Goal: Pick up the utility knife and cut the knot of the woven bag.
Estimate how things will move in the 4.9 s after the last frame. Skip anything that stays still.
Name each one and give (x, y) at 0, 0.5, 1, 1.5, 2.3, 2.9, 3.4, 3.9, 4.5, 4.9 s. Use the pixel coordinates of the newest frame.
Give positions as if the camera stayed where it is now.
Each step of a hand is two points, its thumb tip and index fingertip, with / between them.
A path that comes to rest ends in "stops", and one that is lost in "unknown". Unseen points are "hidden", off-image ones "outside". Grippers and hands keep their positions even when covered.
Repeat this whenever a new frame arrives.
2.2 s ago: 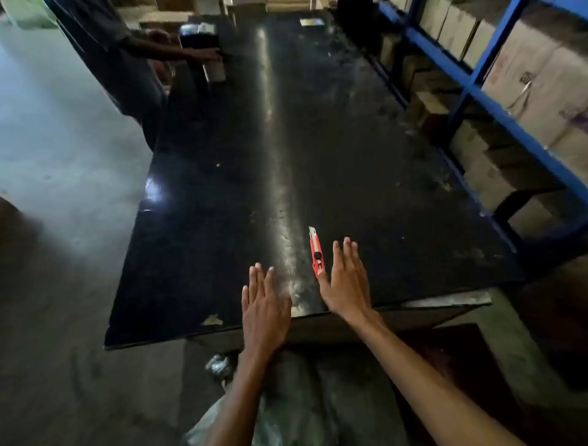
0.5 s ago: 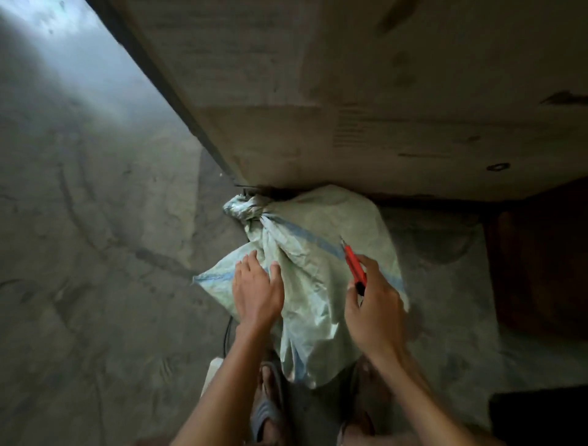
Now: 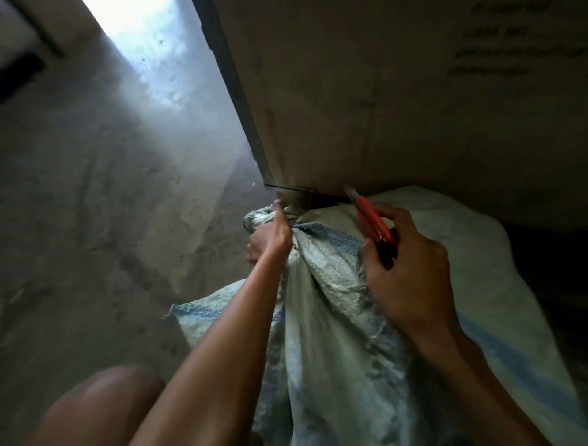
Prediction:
red utility knife: (373, 223) (426, 224) (545, 241) hidden outside outside (376, 440) (372, 444) outside outside
pale green striped woven bag: (358, 322) (357, 334) (366, 365) (316, 398) (304, 387) (292, 432) (301, 413) (311, 414) (309, 413) (332, 392)
left hand: (278, 198)/(276, 236) (302, 204)/(313, 215) (321, 250)/(349, 216) (243, 201)/(290, 230) (216, 172)/(276, 188) (172, 196)/(203, 203) (212, 190)/(237, 212) (253, 210)/(269, 247) (234, 185)/(271, 225) (283, 189)/(321, 199)
right hand: (362, 236)/(369, 207) (413, 228)/(411, 208) (521, 259)/(513, 234) unknown

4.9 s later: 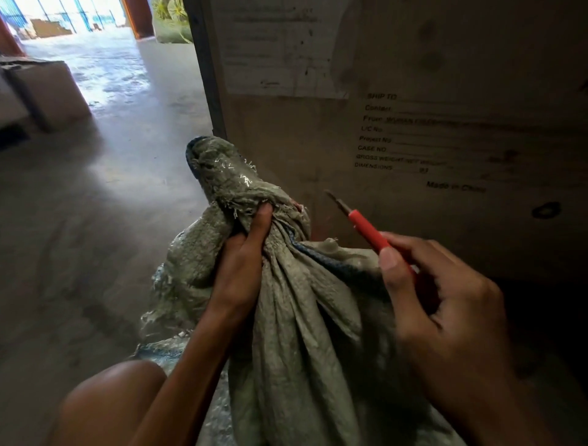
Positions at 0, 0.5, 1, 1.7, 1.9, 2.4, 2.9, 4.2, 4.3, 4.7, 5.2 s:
red utility knife: (370, 233) (408, 238) (414, 230) (400, 232) (433, 213) (340, 231) (341, 229) (319, 252) (315, 260) (381, 236) (419, 229)
pale green striped woven bag: (294, 340) (341, 361) (338, 347) (327, 339) (325, 335) (300, 336) (304, 338) (293, 343) (289, 345) (299, 338) (339, 339)
left hand: (271, 200)/(287, 216) (342, 231)/(379, 265) (339, 227)/(285, 220) (303, 217)/(328, 226) (295, 225)/(310, 224) (291, 224)/(292, 215) (295, 225)/(295, 210) (265, 216)/(276, 213) (257, 214)/(272, 218) (266, 210)/(296, 224) (298, 226)/(334, 259)
right hand: (387, 251)/(366, 236) (376, 239)/(375, 243) (368, 245)/(387, 233) (378, 252)/(372, 249) (422, 225)/(415, 236) (340, 257)/(339, 194) (343, 257)/(344, 195) (328, 292)/(323, 222) (324, 297)/(319, 228) (371, 255)/(361, 245) (382, 242)/(397, 227)

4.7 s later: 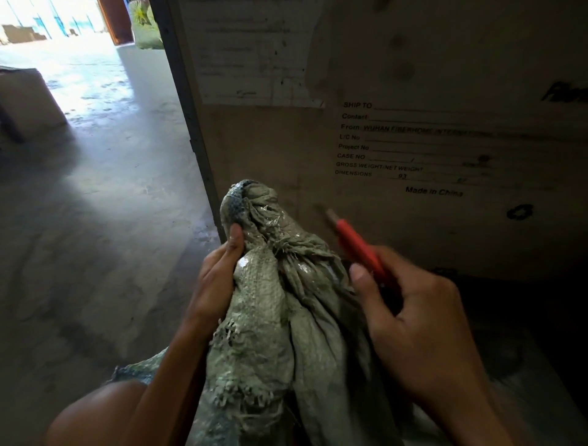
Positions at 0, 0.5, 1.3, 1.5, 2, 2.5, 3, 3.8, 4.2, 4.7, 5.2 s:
red utility knife: (357, 248) (395, 239) (421, 216) (461, 193) (337, 261) (342, 258) (338, 259) (398, 224) (395, 228) (372, 240) (335, 258)
pale green striped woven bag: (280, 354) (318, 356) (325, 362) (322, 366) (304, 374) (294, 376) (289, 381) (321, 389) (316, 377) (304, 360) (294, 362)
left hand: (243, 223)/(274, 237) (274, 240)/(310, 274) (272, 250)/(279, 231) (286, 238)/(278, 236) (259, 222)/(277, 233) (266, 227)/(283, 235) (260, 225)/(275, 241) (315, 244)/(306, 241) (265, 229)/(299, 235) (250, 227)/(265, 234) (262, 222)/(274, 234)
right hand: (347, 269)/(338, 257) (360, 253)/(374, 238) (396, 234)/(398, 227) (456, 213)/(438, 206) (330, 270)/(324, 256) (340, 270)/(330, 252) (331, 272)/(327, 253) (390, 271)/(390, 219) (382, 271)/(384, 226) (353, 253)/(358, 221) (333, 271)/(322, 244)

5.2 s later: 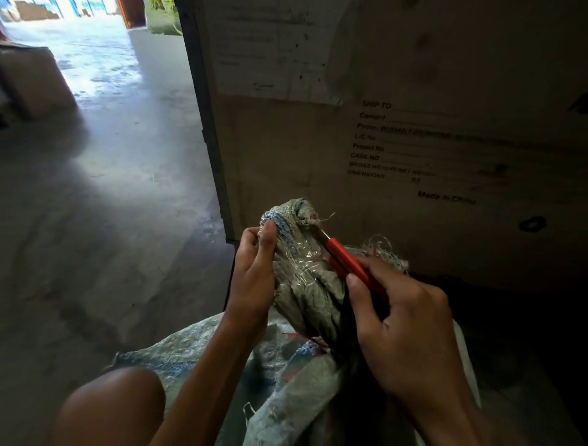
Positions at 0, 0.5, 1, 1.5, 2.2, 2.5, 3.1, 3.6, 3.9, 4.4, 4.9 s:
red utility knife: (348, 261) (345, 264) (326, 290) (390, 261) (402, 257) (447, 247) (408, 261) (470, 249) (424, 263) (489, 315) outside
pale green striped woven bag: (299, 363) (299, 358) (285, 364) (306, 370) (331, 396) (342, 398) (333, 384) (341, 385) (333, 394) (317, 409) (332, 443)
left hand: (274, 219)/(284, 232) (274, 226)/(279, 231) (260, 219)/(255, 237) (262, 227)/(273, 237) (342, 280)/(340, 253) (340, 294)/(347, 275) (325, 266)/(321, 244) (327, 276)/(322, 261) (339, 274)/(325, 257) (320, 288)/(288, 266) (353, 302)/(321, 272)
right hand: (346, 274)/(336, 246) (339, 275)/(331, 250) (325, 295)/(314, 274) (372, 273)/(370, 260) (362, 275)/(371, 258) (410, 268)/(412, 252) (353, 306)/(377, 252) (446, 285)/(449, 243) (407, 296)/(414, 246) (484, 327)/(497, 302) outside

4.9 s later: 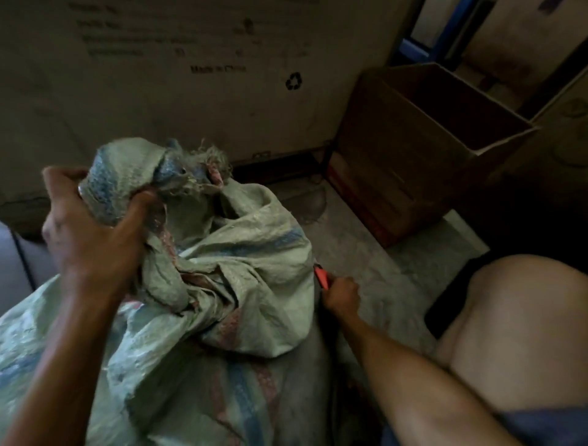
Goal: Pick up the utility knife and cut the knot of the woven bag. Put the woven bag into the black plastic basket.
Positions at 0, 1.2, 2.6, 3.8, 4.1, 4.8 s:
red utility knife: (322, 278) (334, 287) stops
pale green striped woven bag: (188, 308) (159, 245) (205, 228) (206, 221) (199, 243) (205, 274)
left hand: (142, 182)/(102, 174) outside (104, 126)/(114, 155) (95, 165)/(53, 152) (147, 164)/(73, 140) (208, 209)/(195, 212)
right hand: (325, 290)/(328, 280) (212, 63)/(218, 76) (209, 150)/(219, 160) (276, 100)/(293, 78) (229, 172)/(259, 119) (226, 213)/(209, 140)

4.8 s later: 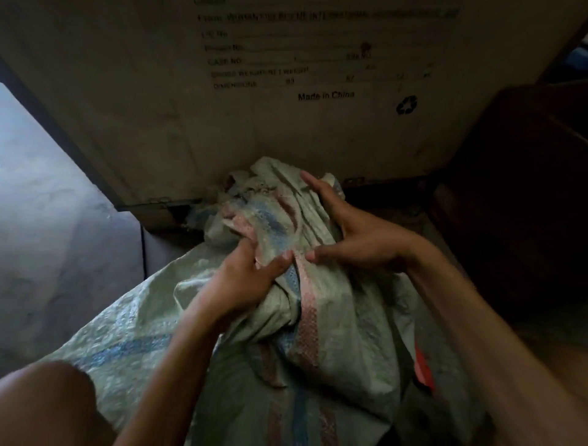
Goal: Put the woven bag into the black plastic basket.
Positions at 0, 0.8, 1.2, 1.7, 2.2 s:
pale green striped woven bag: (276, 317) (236, 242) hidden hidden hidden
left hand: (290, 248)/(277, 244) (205, 245)/(222, 277) unknown
right hand: (308, 256)/(304, 174) (272, 224)/(274, 235) unknown

